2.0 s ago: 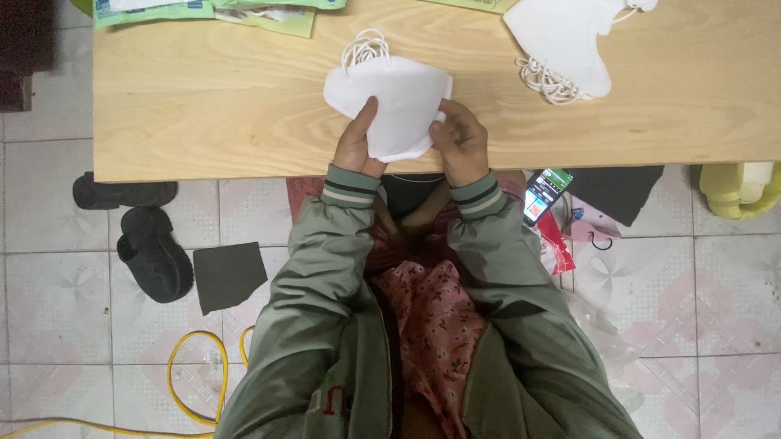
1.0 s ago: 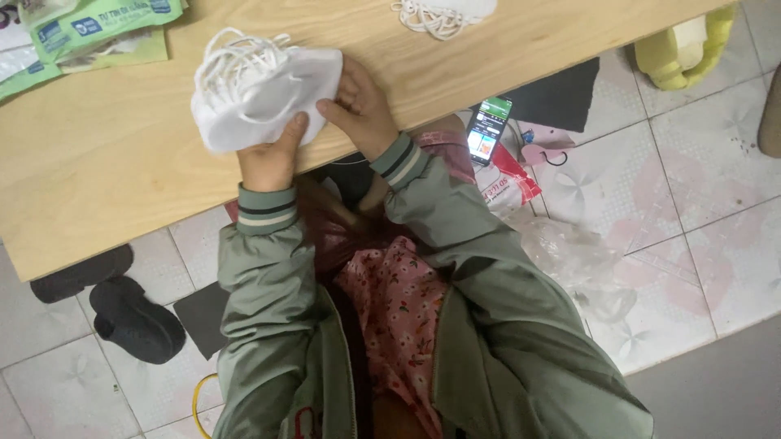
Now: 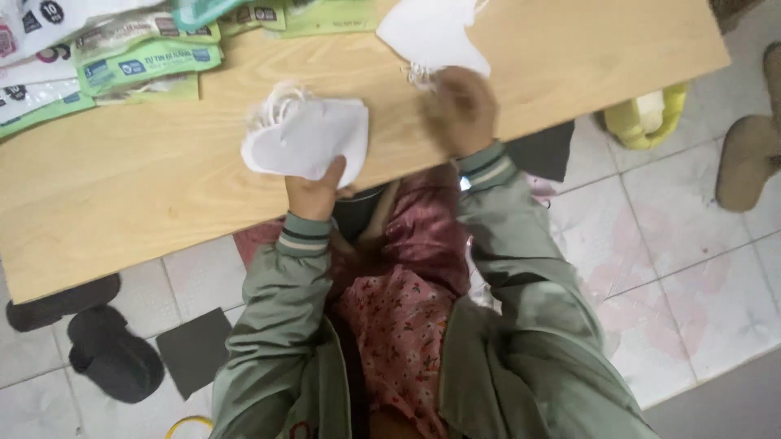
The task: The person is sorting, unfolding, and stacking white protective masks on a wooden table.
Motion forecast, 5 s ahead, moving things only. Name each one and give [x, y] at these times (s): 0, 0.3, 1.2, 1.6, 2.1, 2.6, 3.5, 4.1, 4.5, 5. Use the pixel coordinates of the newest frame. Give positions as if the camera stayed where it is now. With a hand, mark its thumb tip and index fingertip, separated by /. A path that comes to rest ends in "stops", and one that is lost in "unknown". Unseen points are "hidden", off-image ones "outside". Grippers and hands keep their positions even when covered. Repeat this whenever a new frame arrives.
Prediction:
stack of white masks: [307, 138] [309, 133] [321, 141] [330, 140] [323, 127] [298, 132] [388, 112] [446, 98] [376, 140] [355, 149]
green and clear plastic mask bag: hidden outside outside outside outside outside [264, 100] [269, 99] [265, 133] [250, 131]
left hand: [337, 162]/[319, 143] [337, 157]/[320, 134] [348, 159]/[345, 149] [354, 154]/[343, 153] [351, 154]/[346, 141] [333, 153]/[317, 136] [320, 167]/[312, 156] [302, 135]/[303, 130] [318, 137]/[316, 127] [316, 138]/[313, 123]
right hand: [435, 91]/[443, 75] [563, 12]/outside outside [492, 86]/[483, 69] [509, 24]/[509, 7] [438, 43]/[446, 18] [405, 126]/[417, 113] [460, 108]/[467, 86] [395, 146]/[395, 116] [354, 153]/[372, 127]

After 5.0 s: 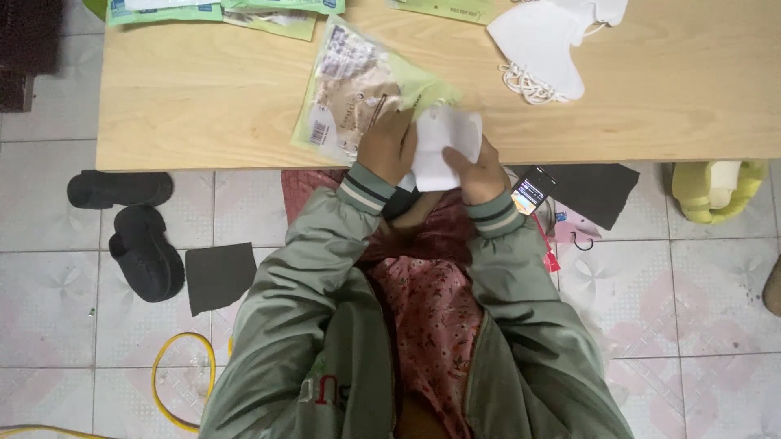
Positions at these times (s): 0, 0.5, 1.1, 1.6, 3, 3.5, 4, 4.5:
stack of white masks: [439, 144] [373, 101] [354, 105] [374, 176] hidden hidden hidden hidden
green and clear plastic mask bag: [364, 98] [364, 85] [388, 92] [398, 162] outside hidden hidden hidden
small stack of white masks: [537, 49] [537, 49] [537, 49] [537, 49] [537, 49] [538, 41] [471, 68] [401, 61]
folded white mask: [604, 12] [604, 12] [604, 12] [604, 12] [604, 12] [604, 12] [604, 12] outside
left hand: [412, 122]/[412, 107] [428, 146]/[424, 115] [434, 149]/[428, 124] [367, 180]/[357, 149] [353, 110]/[347, 101] [359, 123]/[351, 111] [357, 121]/[352, 112] [355, 118]/[349, 108]
right hand: [439, 148]/[460, 128] [418, 140]/[423, 114] [464, 158]/[461, 136] [452, 134]/[458, 112] outside [544, 75]/[578, 51] [477, 106]/[503, 80] [520, 41]/[527, 3]

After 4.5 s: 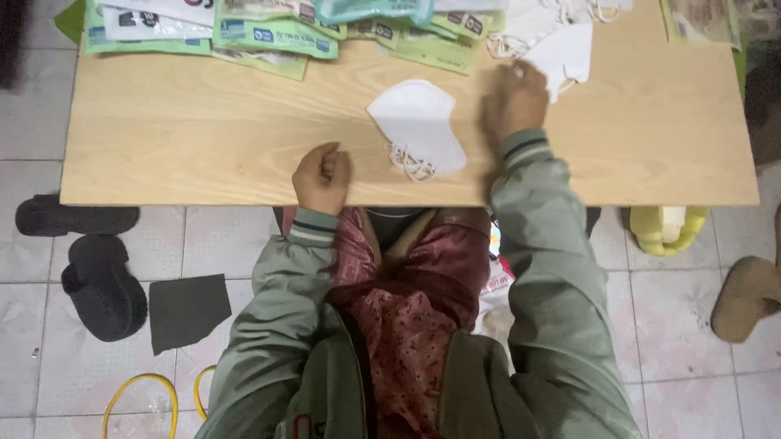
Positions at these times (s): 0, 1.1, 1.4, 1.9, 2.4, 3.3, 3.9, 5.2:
folded white mask: [564, 55] [580, 119] [560, 134] stops
thick pile of white masks: [527, 24] [507, 95] stops
loose bunch of white masks: [537, 34] [537, 34] [537, 34] [521, 41] [447, 126] [429, 121] stops
stack of white masks: hidden hidden hidden hidden hidden [488, 105] [370, 167] [381, 168]
left hand: [341, 156]/[336, 146] [343, 156]/[337, 148] [344, 156]/[339, 146] [341, 157]/[335, 148] [340, 157]/[336, 149] [349, 160]/[343, 147] [344, 160]/[351, 155] [342, 152]/[351, 144]
right hand: [493, 95]/[499, 64] [517, 148]/[517, 100] [481, 107]/[473, 90] [527, 70]/[525, 39] [441, 167]/[430, 136] [518, 126]/[509, 112] [442, 155]/[439, 145] [453, 150]/[453, 140]

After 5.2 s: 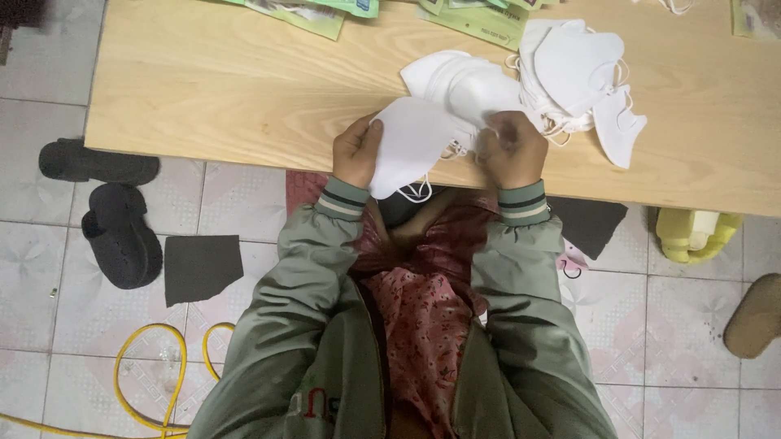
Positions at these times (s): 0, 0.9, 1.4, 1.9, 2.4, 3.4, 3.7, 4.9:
left hand: [372, 122]/[381, 114] [381, 128]/[383, 117] [375, 125]/[384, 119] [379, 125]/[392, 123] [380, 126]/[392, 125] [384, 124]/[393, 124] [384, 124]/[391, 124] [377, 120]/[386, 118]
right hand: [491, 131]/[492, 120] [592, 89]/[598, 71] [492, 118]/[489, 109] [457, 124]/[452, 118] [489, 126]/[492, 119] [493, 114]/[500, 103] [477, 129]/[484, 112] [486, 131]/[494, 127]

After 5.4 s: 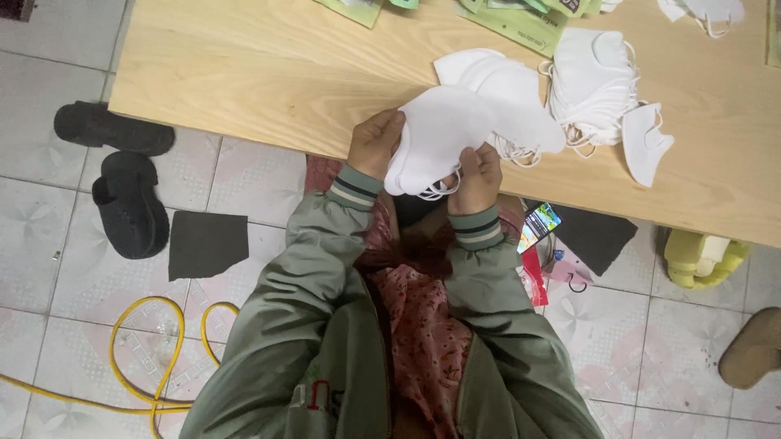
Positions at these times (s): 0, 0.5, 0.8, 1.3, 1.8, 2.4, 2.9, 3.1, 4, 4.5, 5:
stack of white masks: [437, 137] [411, 125] [415, 130] [415, 130] [427, 132] [421, 129] [417, 127] [418, 127] [428, 132] [427, 127] [418, 122]
left hand: [395, 114]/[406, 111] [369, 111]/[375, 106] [373, 114]/[380, 109] [373, 114]/[382, 109] [378, 114]/[385, 109] [384, 116]/[389, 109] [379, 114]/[386, 110] [379, 114]/[387, 110] [401, 129]/[401, 116] [396, 131]/[392, 118] [381, 112]/[382, 103]
right hand: [472, 150]/[472, 144] [498, 139]/[509, 125] [497, 139]/[503, 129] [551, 136]/[548, 126] [479, 141]/[487, 140] [455, 142]/[456, 136] [502, 124]/[516, 111] [524, 109]/[541, 94] [434, 154]/[438, 135] [402, 178]/[408, 146] [511, 131]/[542, 117]

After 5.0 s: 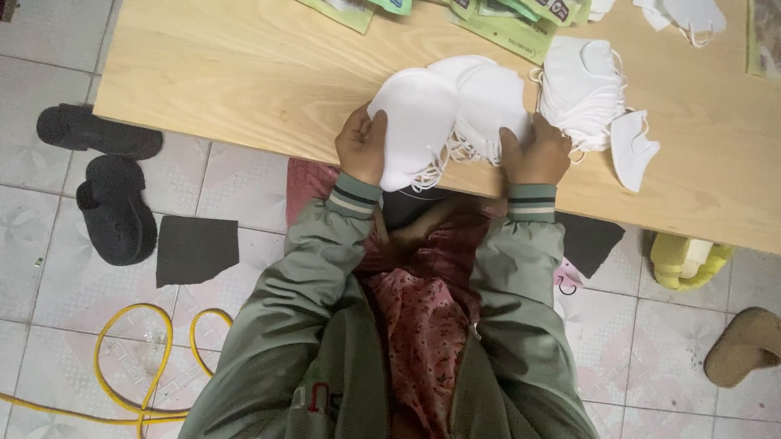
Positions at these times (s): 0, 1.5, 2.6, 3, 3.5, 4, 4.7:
right hand: [505, 131]/[535, 118] [392, 164]/[392, 148] [512, 128]/[525, 121] [449, 148]/[447, 134] [391, 155]/[381, 149] [504, 117]/[535, 105] [471, 122]/[475, 113]

